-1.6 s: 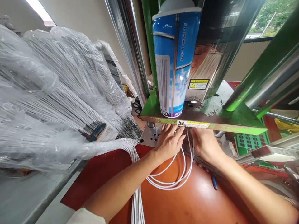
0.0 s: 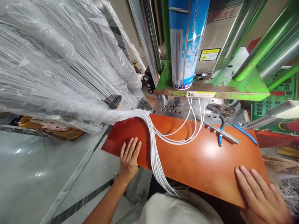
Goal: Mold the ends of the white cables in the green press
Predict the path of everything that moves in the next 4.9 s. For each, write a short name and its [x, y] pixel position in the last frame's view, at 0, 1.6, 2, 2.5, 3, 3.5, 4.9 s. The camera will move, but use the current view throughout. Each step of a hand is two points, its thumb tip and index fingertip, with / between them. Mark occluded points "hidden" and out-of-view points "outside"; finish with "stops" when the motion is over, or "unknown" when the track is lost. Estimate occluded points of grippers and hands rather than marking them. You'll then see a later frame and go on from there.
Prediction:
metal connector holder bar: [222, 133] [222, 133] [218, 132] [214, 146] [216, 147] [216, 146] [217, 151]
bunch of white cables: hidden [171, 166] [188, 176] [187, 177] [190, 178] [188, 175] [185, 176]
left hand: [134, 155]/[141, 143] outside [222, 154]/[209, 156] [227, 159]/[216, 162] [230, 159]/[214, 162] [223, 152]/[214, 158] [206, 142]/[198, 147]
right hand: [242, 199]/[239, 174] [244, 193]/[246, 205] [230, 142]/[226, 141] [227, 162]/[222, 160] [229, 164]/[223, 155] [229, 163]/[224, 154] [226, 167]/[219, 157]

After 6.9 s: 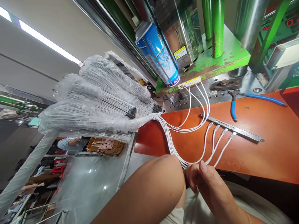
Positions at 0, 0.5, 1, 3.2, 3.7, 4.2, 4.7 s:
metal connector holder bar: [232, 129] [232, 129] [232, 126] [230, 131] [230, 131] [230, 131] [226, 125]
metal connector holder bar: hidden hidden hidden hidden [212, 100] [220, 109] [220, 109]
bunch of white cables: [192, 126] [192, 126] [192, 126] [196, 123] [200, 151] [190, 149] hidden
bunch of white cables: [208, 157] [208, 157] [208, 157] [208, 157] [208, 157] [208, 157] [217, 146]
right hand: [200, 162]/[193, 190] [202, 161]/[196, 189] [265, 141]/[261, 141] [195, 70]/[198, 66] [232, 97]/[237, 102] [245, 116]/[236, 121] [260, 140]/[252, 130]

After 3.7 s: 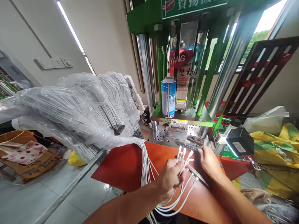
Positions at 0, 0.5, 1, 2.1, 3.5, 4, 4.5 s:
metal connector holder bar: [197, 175] [197, 175] [192, 171] hidden hidden hidden hidden
metal connector holder bar: [188, 147] [193, 156] stops
bunch of white cables: [172, 190] [166, 184] hidden hidden hidden hidden hidden
bunch of white cables: [178, 204] [178, 204] [185, 187] [171, 159] stops
left hand: [186, 159]/[189, 168] [192, 171]/[187, 180] [193, 200]/[195, 176] [177, 133]/[180, 128] [127, 181]/[138, 166] [128, 185]/[136, 170] [152, 203]/[152, 206]
right hand: [199, 150]/[201, 154] [206, 164]/[200, 167] [211, 187]/[207, 179] [182, 129]/[180, 126] unknown

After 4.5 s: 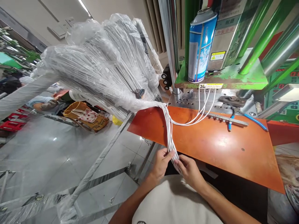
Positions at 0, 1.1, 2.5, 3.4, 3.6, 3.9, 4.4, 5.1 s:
metal connector holder bar: [228, 119] [228, 119] [217, 130] [221, 129] [220, 129] [219, 130] [220, 130] [222, 131]
bunch of white cables: [175, 161] [185, 145] [196, 150] [196, 148] [196, 150] [195, 151] [196, 150] [197, 150]
left hand: [175, 151]/[175, 153] [245, 186]/[231, 184] [229, 141]/[220, 145] [214, 125]/[211, 131] [220, 131]/[214, 137] [222, 132]/[216, 139] [217, 131]/[211, 136] [218, 130]/[210, 137]

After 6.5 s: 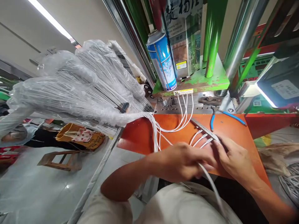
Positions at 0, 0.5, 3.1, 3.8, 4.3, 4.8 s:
metal connector holder bar: [206, 131] [207, 131] [202, 137] [202, 137] [202, 137] [195, 132]
bunch of white cables: [180, 125] [180, 125] [178, 123] [175, 153] [152, 127] [158, 121]
bunch of white cables: [196, 143] [189, 153] [181, 156] [181, 156] [181, 156] [187, 144]
left hand: [210, 173]/[210, 175] [192, 127]/[191, 131] [184, 89]/[186, 95] [181, 138]/[186, 147] [141, 100]/[149, 108] [197, 164]/[199, 149]
right hand: [216, 142]/[212, 137] [216, 143]/[212, 137] [192, 80]/[195, 79] [211, 119]/[212, 123] unknown

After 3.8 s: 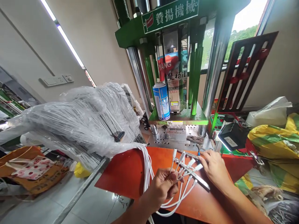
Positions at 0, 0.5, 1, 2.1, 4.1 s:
metal connector holder bar: [193, 174] [193, 174] [187, 168] hidden hidden
bunch of white cables: [171, 190] [149, 160] [153, 154] hidden hidden
bunch of white cables: [177, 204] [177, 204] [180, 179] [169, 154] [171, 157]
left hand: [177, 172]/[181, 183] [145, 134]/[149, 141] [190, 206]/[191, 187] [175, 134]/[178, 131] [131, 190]/[137, 174]

